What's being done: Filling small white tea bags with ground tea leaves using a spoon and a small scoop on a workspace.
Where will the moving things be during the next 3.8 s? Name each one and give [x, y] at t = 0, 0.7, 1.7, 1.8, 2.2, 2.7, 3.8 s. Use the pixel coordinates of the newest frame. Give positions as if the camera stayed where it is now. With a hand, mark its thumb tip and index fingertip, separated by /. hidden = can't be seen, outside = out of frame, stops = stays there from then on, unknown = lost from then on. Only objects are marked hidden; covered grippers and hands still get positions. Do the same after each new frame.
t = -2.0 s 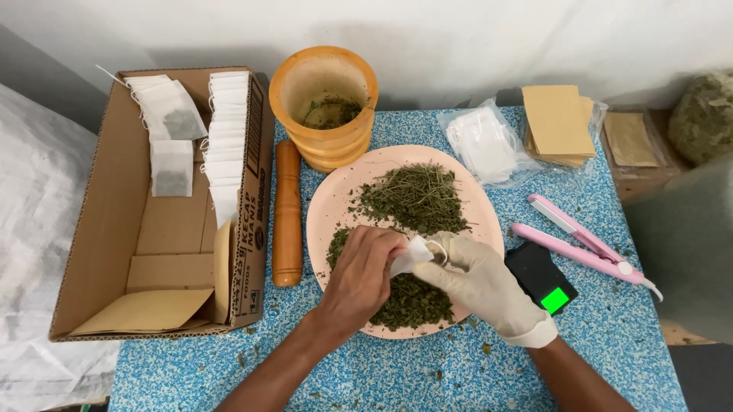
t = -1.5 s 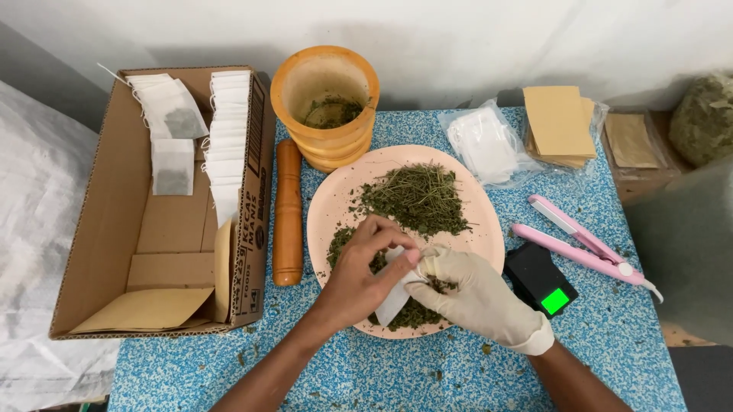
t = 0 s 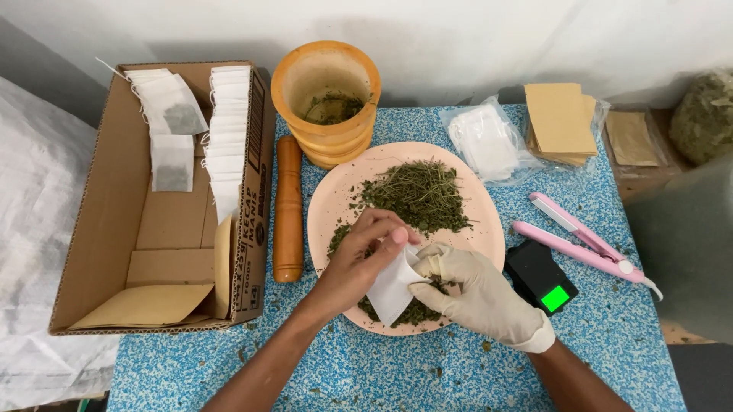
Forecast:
white drawstring tea bag: [394, 284] [405, 257] [387, 241] [382, 239] [364, 233] [362, 242] [378, 245]
white plastic spoon: hidden hidden [445, 265] [441, 265] [437, 241] [457, 250] [461, 248]
left hand: [404, 235]/[420, 242] [421, 282]/[414, 227] [398, 255]/[397, 223] [391, 251]/[391, 219] [374, 245]/[372, 204] [375, 250]/[373, 216] [391, 262]/[385, 223]
right hand: [410, 289]/[400, 286] [422, 272]/[399, 261] [439, 266]/[439, 244] [441, 278]/[438, 252] [448, 260]/[441, 241] [484, 253]/[449, 245] [458, 236]/[450, 245]

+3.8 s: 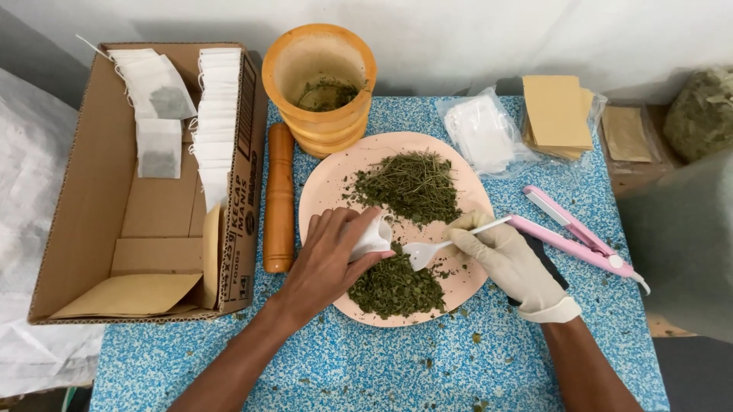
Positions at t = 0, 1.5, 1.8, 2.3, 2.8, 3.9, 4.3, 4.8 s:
white drawstring tea bag: [371, 237] [376, 250] [380, 254] [376, 252] [364, 236] [371, 241] [373, 246] [377, 246]
white plastic spoon: [455, 240] [469, 228] [455, 235] [421, 259] [455, 215] [477, 211] [462, 217] [427, 235]
left hand: [384, 254]/[379, 214] [390, 269]/[384, 224] [392, 273]/[388, 225] [391, 272]/[379, 221] [380, 253]/[364, 209] [386, 260]/[377, 209] [389, 267]/[381, 213] [389, 266]/[378, 216]
right hand: [452, 229]/[444, 238] [478, 217]/[462, 225] [455, 228]/[442, 230] [408, 260]/[411, 258] [456, 204]/[443, 210] [493, 190]/[476, 203] [474, 201]/[457, 212] [417, 226]/[408, 236]

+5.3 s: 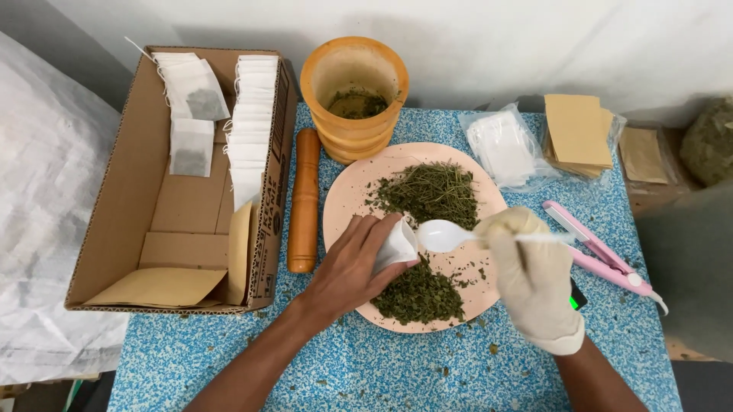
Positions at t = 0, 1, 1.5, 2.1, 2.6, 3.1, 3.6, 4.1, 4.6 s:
white drawstring tea bag: [395, 246] [393, 242] [394, 243] [398, 252] [401, 255] [404, 258] [398, 252] stops
white plastic spoon: [490, 237] [498, 243] [482, 241] [500, 233] [488, 230] [457, 258] [479, 246] [477, 230] [472, 237]
left hand: [409, 264]/[399, 216] [407, 258]/[398, 217] [405, 258]/[399, 218] [410, 275]/[406, 226] [414, 278]/[412, 231] [417, 283]/[408, 228] [417, 276]/[403, 224] [411, 272]/[406, 225] [408, 267]/[403, 222]
right hand: [492, 229]/[480, 234] [501, 223]/[493, 237] [485, 221]/[478, 234] [515, 210]/[496, 224] [503, 216]/[484, 224] [448, 258]/[444, 256] [477, 243]/[466, 246] [482, 217]/[469, 229] [476, 219]/[466, 232]

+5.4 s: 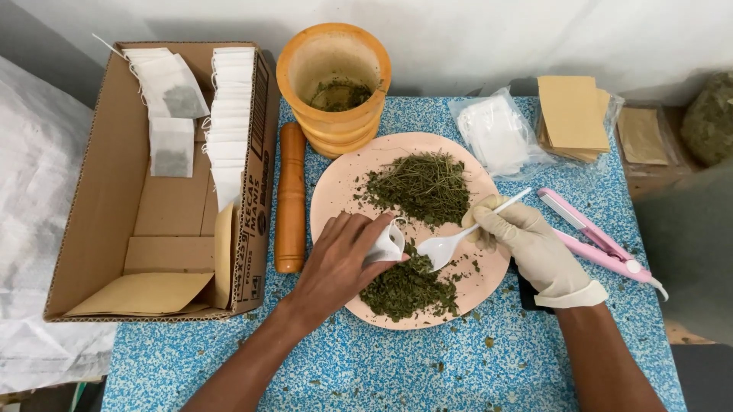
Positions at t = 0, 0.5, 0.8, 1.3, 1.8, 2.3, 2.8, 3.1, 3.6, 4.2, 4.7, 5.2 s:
white plastic spoon: [472, 229] [481, 216] [458, 231] [453, 251] [477, 242] [474, 236] [475, 243] [476, 245] [470, 221] [460, 234] [478, 222] [458, 251]
left hand: [396, 262]/[393, 219] [402, 268]/[395, 219] [402, 267]/[393, 219] [406, 268]/[386, 216] [404, 269]/[387, 216] [406, 268]/[389, 217] [410, 274]/[394, 222] [409, 272]/[393, 221] [401, 264]/[391, 216] [394, 257]/[387, 213] [394, 266]/[389, 218] [400, 260]/[386, 215]
right hand: [482, 207]/[468, 220] [495, 199]/[477, 209] [454, 217]/[440, 230] [447, 259]/[438, 242] [475, 236]/[464, 233] [475, 234]/[461, 228] [472, 241]/[459, 235] [472, 244]/[460, 238] [472, 210]/[459, 215] [468, 216]/[452, 233] [500, 203]/[475, 215] [462, 265]/[451, 253]

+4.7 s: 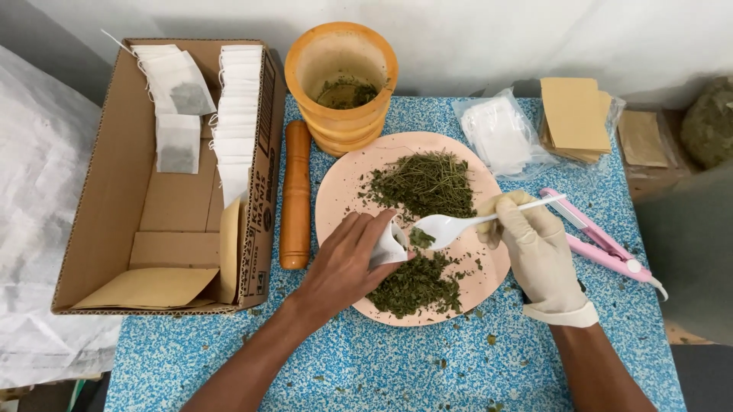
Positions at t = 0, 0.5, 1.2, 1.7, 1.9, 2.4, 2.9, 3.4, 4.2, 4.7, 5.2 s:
white drawstring tea bag: [388, 246] [383, 241] [377, 233] [388, 246] [393, 232] [413, 243] [411, 239] [411, 230] [422, 235] [412, 222] [410, 225]
white plastic spoon: [482, 219] [462, 247] [441, 264] [443, 270] stops
left hand: [400, 261]/[395, 214] [406, 254]/[392, 211] [388, 247]/[377, 202] [398, 264]/[392, 209] [401, 254]/[391, 213] [397, 238]/[400, 241] [398, 239]/[399, 243] [393, 232]/[397, 234] [397, 238]/[399, 238] [390, 231]/[391, 237] [397, 238]/[395, 244]
right hand: [505, 200]/[480, 212] [469, 259]/[457, 247] [450, 291]/[441, 255] [403, 251]/[405, 236] [426, 228]/[423, 218] [426, 226]/[424, 222] [415, 230]/[412, 214] [394, 246]/[395, 227] [401, 241]/[401, 225] [413, 240]/[413, 233] [390, 236]/[392, 228]

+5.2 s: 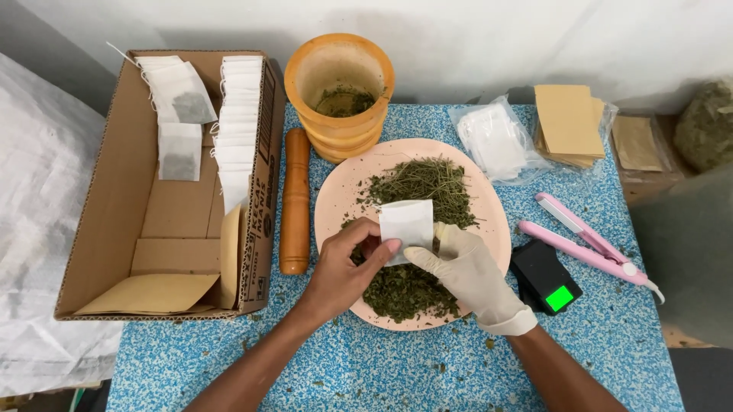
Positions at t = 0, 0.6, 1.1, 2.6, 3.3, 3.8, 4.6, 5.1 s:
white drawstring tea bag: [407, 230] [405, 225] [403, 230] [402, 260] [424, 259] [488, 227] [545, 260] [545, 260]
left hand: [394, 243]/[392, 249] [392, 242]/[387, 251] [401, 242]/[392, 258] [391, 245]/[391, 245] [368, 223]/[379, 236] [374, 225]/[380, 224] [386, 244]/[392, 227] [388, 244]/[393, 228]
right hand: [386, 240]/[389, 232] [403, 240]/[403, 232] [404, 240]/[408, 241] [409, 258]/[408, 246] [428, 234]/[422, 235] [500, 212]/[500, 197] [577, 246]/[593, 239] [568, 251]/[591, 242]

